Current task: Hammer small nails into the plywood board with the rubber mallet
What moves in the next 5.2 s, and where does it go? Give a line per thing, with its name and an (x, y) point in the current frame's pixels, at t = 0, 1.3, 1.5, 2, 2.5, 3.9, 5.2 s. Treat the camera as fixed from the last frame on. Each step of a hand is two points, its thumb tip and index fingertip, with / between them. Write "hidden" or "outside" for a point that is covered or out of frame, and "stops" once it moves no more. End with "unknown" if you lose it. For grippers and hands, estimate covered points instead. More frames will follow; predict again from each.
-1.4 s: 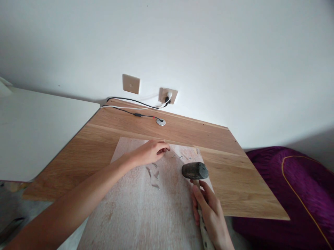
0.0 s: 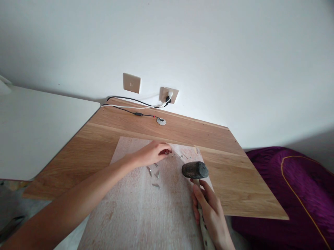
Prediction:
left hand: (166, 155)/(171, 156) (167, 155)/(166, 156) (166, 155)/(168, 157) (168, 156)/(165, 155) (168, 157)/(166, 153) (166, 155)/(164, 156) (162, 153)/(164, 157)
right hand: (194, 184)/(190, 186) (193, 184)/(190, 186) (193, 184)/(190, 187) (194, 184)/(190, 186) (194, 184)/(190, 186) (194, 184)/(190, 185) (194, 176)/(191, 177)

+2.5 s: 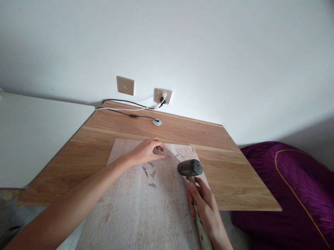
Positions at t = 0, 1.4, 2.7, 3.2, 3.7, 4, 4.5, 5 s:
rubber mallet with dark head: (192, 179) (191, 179) (193, 173) (174, 162) (174, 162) (172, 163) (176, 172) (179, 176)
left hand: (164, 157)/(162, 153) (162, 155)/(160, 157) (158, 153)/(161, 157) (160, 157)/(161, 155) (158, 155)/(160, 158) (158, 155)/(159, 158) (158, 155)/(162, 153) (149, 165)/(151, 170)
right hand: (189, 181)/(186, 184) (189, 182)/(186, 183) (188, 174)/(186, 175) (170, 163)/(169, 166) (170, 164)/(169, 166) (169, 166)/(168, 168) (171, 175)/(170, 178) (176, 179)/(174, 182)

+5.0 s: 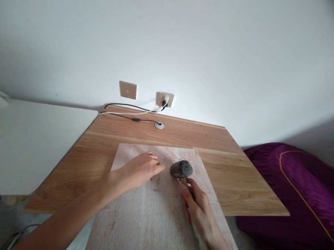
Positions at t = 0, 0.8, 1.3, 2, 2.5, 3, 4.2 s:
rubber mallet with dark head: (184, 181) (184, 182) (184, 181) (178, 167) (173, 165) (171, 165) (169, 165)
left hand: (153, 169)/(155, 175) (157, 157)/(160, 157) (158, 159)/(157, 159) (154, 158)/(160, 155) (156, 158)/(160, 159) (155, 158)/(164, 151) (154, 158)/(164, 151)
right hand: (181, 184)/(178, 187) (181, 184)/(179, 187) (181, 184)/(178, 187) (174, 169)/(173, 173) (169, 167)/(168, 168) (167, 168)/(166, 168) (165, 168)/(164, 169)

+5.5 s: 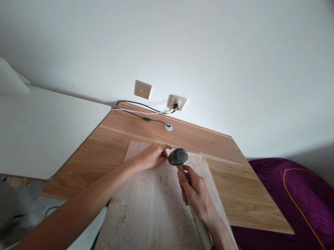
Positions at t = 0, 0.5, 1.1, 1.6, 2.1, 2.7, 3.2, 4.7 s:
rubber mallet with dark head: (181, 169) (182, 170) (182, 169) (183, 176) (190, 187) stops
small metal nail: (161, 178) (161, 178) (161, 178) (161, 178) (161, 178) hidden hidden (159, 157)
left hand: (164, 159)/(174, 151) (164, 158)/(175, 153) (164, 158)/(174, 151) (163, 158)/(173, 153) (164, 159)/(172, 151) (168, 180)/(169, 183) (170, 180)/(171, 184) (160, 158)/(161, 159)
right hand: (178, 171)/(175, 171) (178, 170)/(175, 170) (178, 171)/(175, 173) (180, 177)/(177, 180) (187, 189)/(183, 191) (189, 188)/(183, 190) stops

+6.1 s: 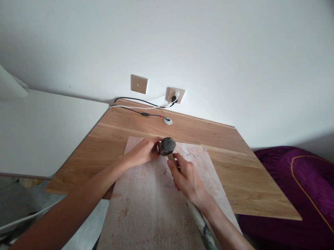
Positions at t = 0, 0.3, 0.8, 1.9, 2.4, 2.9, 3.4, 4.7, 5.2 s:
rubber mallet with dark head: (171, 158) (171, 159) (171, 159) (170, 160) (174, 161) (189, 177) stops
small metal nail: (165, 172) (165, 172) (165, 172) (165, 172) (165, 172) (165, 172) hidden (154, 150) (154, 149)
left hand: (157, 153)/(166, 148) (157, 152)/(166, 148) (157, 152)/(166, 147) (157, 152)/(167, 147) (157, 152)/(166, 146) (164, 156)/(168, 150) (163, 171)/(167, 175) (153, 149)/(159, 151) (154, 151)/(159, 148)
right hand: (170, 161)/(168, 165) (169, 162)/(168, 164) (169, 163)/(168, 165) (169, 164)/(166, 166) (173, 164)/(170, 167) (187, 180)/(184, 183) stops

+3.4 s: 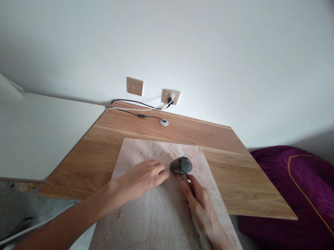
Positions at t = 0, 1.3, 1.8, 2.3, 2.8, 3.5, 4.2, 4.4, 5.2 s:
rubber mallet with dark head: (184, 178) (184, 178) (184, 178) (171, 164) (160, 157) (159, 159) stops
left hand: (157, 172)/(161, 176) (148, 150)/(154, 152) (149, 153)/(154, 150) (149, 153)/(153, 148) (146, 153)/(154, 150) (146, 153)/(155, 147) stops
right hand: (181, 180)/(178, 183) (181, 180)/(180, 182) (180, 181)/(179, 182) (167, 167)/(166, 169) (157, 161)/(157, 164) (157, 162)/(157, 165) stops

